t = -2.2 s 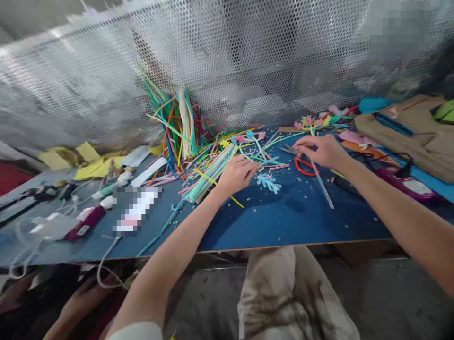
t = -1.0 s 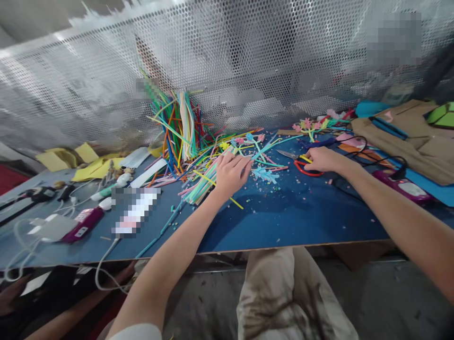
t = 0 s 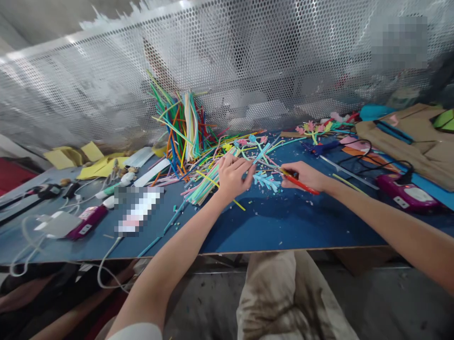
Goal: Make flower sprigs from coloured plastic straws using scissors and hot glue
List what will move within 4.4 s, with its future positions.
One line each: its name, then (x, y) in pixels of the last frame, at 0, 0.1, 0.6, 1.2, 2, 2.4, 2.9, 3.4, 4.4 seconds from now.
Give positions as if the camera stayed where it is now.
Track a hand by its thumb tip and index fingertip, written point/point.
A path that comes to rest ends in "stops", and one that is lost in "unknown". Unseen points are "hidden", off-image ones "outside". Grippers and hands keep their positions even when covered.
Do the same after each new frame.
red and yellow handled scissors: (288, 176) (288, 176) (287, 176) (287, 176) (288, 175) (301, 161) (324, 166) stops
light blue flower sprig: (266, 181) (266, 181) (266, 184) (266, 185) (268, 183) (270, 187) (275, 193) (278, 189) (279, 174)
left hand: (255, 167)/(253, 168) (255, 167)/(253, 170) (256, 170)/(253, 172) (254, 168)/(253, 170) (257, 169)/(255, 170) (262, 173)/(264, 166) (269, 179)/(270, 174) (267, 182)/(272, 173) (265, 175)/(266, 174)
right hand: (280, 189)/(290, 181) (279, 190)/(290, 182) (277, 188)/(291, 181) (277, 188)/(288, 182) (275, 177)/(292, 182) (300, 165)/(309, 160) (275, 175)/(272, 173) (281, 167)/(280, 169) (290, 158)/(289, 160)

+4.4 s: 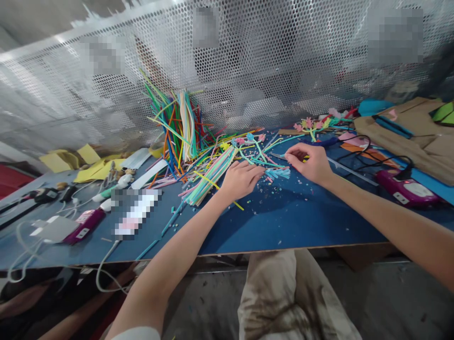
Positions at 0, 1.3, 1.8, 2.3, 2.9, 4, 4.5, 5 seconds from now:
light blue flower sprig: (277, 173) (273, 167) stops
right hand: (287, 156)/(286, 158) (287, 160)/(285, 161) (279, 171)/(278, 171) (278, 169)/(278, 170) (277, 167)/(279, 172) (278, 168)/(276, 166) (277, 169)/(275, 169) (279, 166)/(279, 166)

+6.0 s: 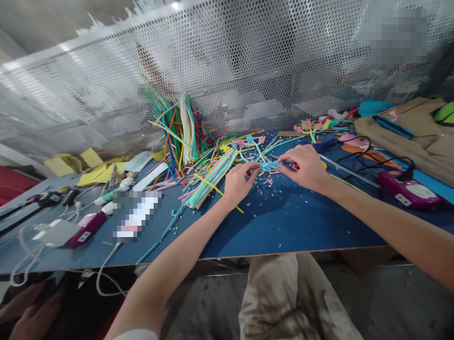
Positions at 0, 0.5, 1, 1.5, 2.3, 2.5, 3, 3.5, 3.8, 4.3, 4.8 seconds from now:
red and yellow handled scissors: (323, 166) (323, 166) (323, 166) (323, 166) (301, 162) (300, 154) (298, 136) (302, 113) (335, 173) (329, 173) (302, 117)
light blue flower sprig: (269, 166) (269, 166) (268, 165) (269, 164) (265, 160) (264, 160) (262, 160) (262, 162) (262, 163) (261, 163) (258, 162)
left hand: (259, 170)/(260, 166) (260, 170)/(260, 168) (259, 170)/(260, 168) (257, 169)/(258, 168) (252, 165)/(255, 165) (251, 164)/(253, 164) (250, 165)/(252, 165) (250, 167)/(253, 167) (250, 167)/(253, 168) (249, 167)/(252, 167) (246, 167)/(248, 169)
right hand: (280, 165)/(279, 164) (279, 167)/(279, 164) (280, 164)/(279, 165) (303, 148)/(304, 147) (305, 170)/(313, 170) (302, 162)/(309, 163) (295, 148)/(303, 146) (299, 129)/(309, 131) (339, 177)/(342, 168) (340, 177)/(336, 167) (306, 132)/(305, 127)

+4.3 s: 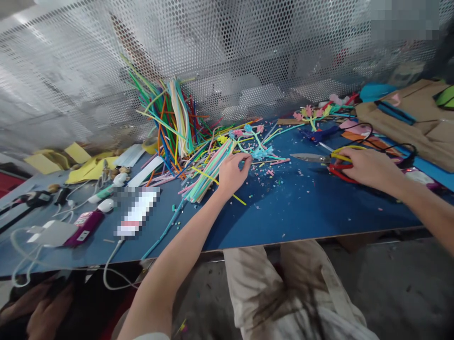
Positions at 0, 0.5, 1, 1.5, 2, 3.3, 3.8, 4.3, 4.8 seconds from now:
red and yellow handled scissors: (331, 162) (308, 104) (261, 149) (261, 151) (273, 145) (287, 141) (290, 161) (289, 164) (298, 149)
light blue flower sprig: (262, 154) (259, 153) (260, 151) (246, 140) (237, 136) (259, 153) (278, 180) (274, 193) (263, 173)
left hand: (250, 159)/(252, 159) (246, 159)/(248, 160) (247, 158)/(249, 156) (235, 151)/(236, 150) (227, 148)/(229, 148) (244, 158)/(245, 157) (265, 173)/(268, 167) (269, 177)/(269, 174) (250, 159)/(248, 161)
right hand: (341, 166)/(338, 155) (309, 120)/(308, 115) (261, 154)/(258, 153) (266, 155)/(262, 151) (270, 149)/(273, 147) (285, 150)/(287, 146) (280, 175)/(280, 168) (278, 177)/(277, 171) (286, 163)/(295, 159)

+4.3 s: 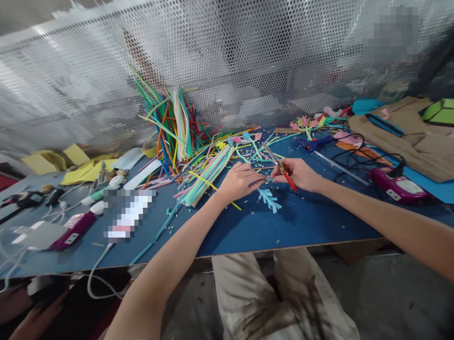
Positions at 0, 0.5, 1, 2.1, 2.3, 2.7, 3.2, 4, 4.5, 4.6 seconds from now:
red and yellow handled scissors: (282, 169) (291, 155) (287, 172) (283, 176) (283, 176) (283, 176) (283, 178) (293, 167) (301, 161) (300, 162)
light blue flower sprig: (269, 198) (258, 178) (262, 186) (262, 193) (262, 193) (262, 194) (264, 193) (264, 195) (261, 186) (259, 190)
left hand: (264, 182)/(264, 180) (246, 164)/(244, 166) (247, 168)/(246, 170) (251, 171)/(250, 173) (251, 171)/(249, 172) (251, 171)/(249, 173) (254, 172)/(250, 175) (256, 176)/(254, 178) (252, 179)/(254, 178) (247, 181)/(253, 180)
right hand: (273, 183)/(272, 176) (280, 169)/(289, 165) (275, 182)/(283, 177) (274, 187)/(282, 181) (273, 188)/(282, 183) (274, 188)/(285, 185) (274, 187)/(288, 183) (285, 172)/(296, 175) (302, 166)/(308, 161) (301, 168)/(306, 163)

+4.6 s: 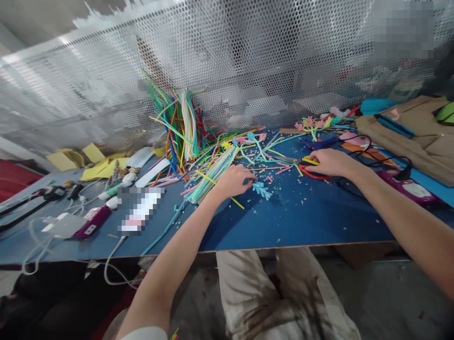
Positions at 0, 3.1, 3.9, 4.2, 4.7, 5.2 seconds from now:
red and yellow handled scissors: (303, 163) (317, 166) stops
light blue flower sprig: (262, 190) (261, 175) (263, 179) (263, 185) stops
dark blue hot glue gun: (323, 144) hidden (293, 159) (292, 162) stops
left hand: (250, 180)/(256, 180) (250, 172)/(252, 169) (253, 171)/(254, 171) (256, 173)/(255, 171) stops

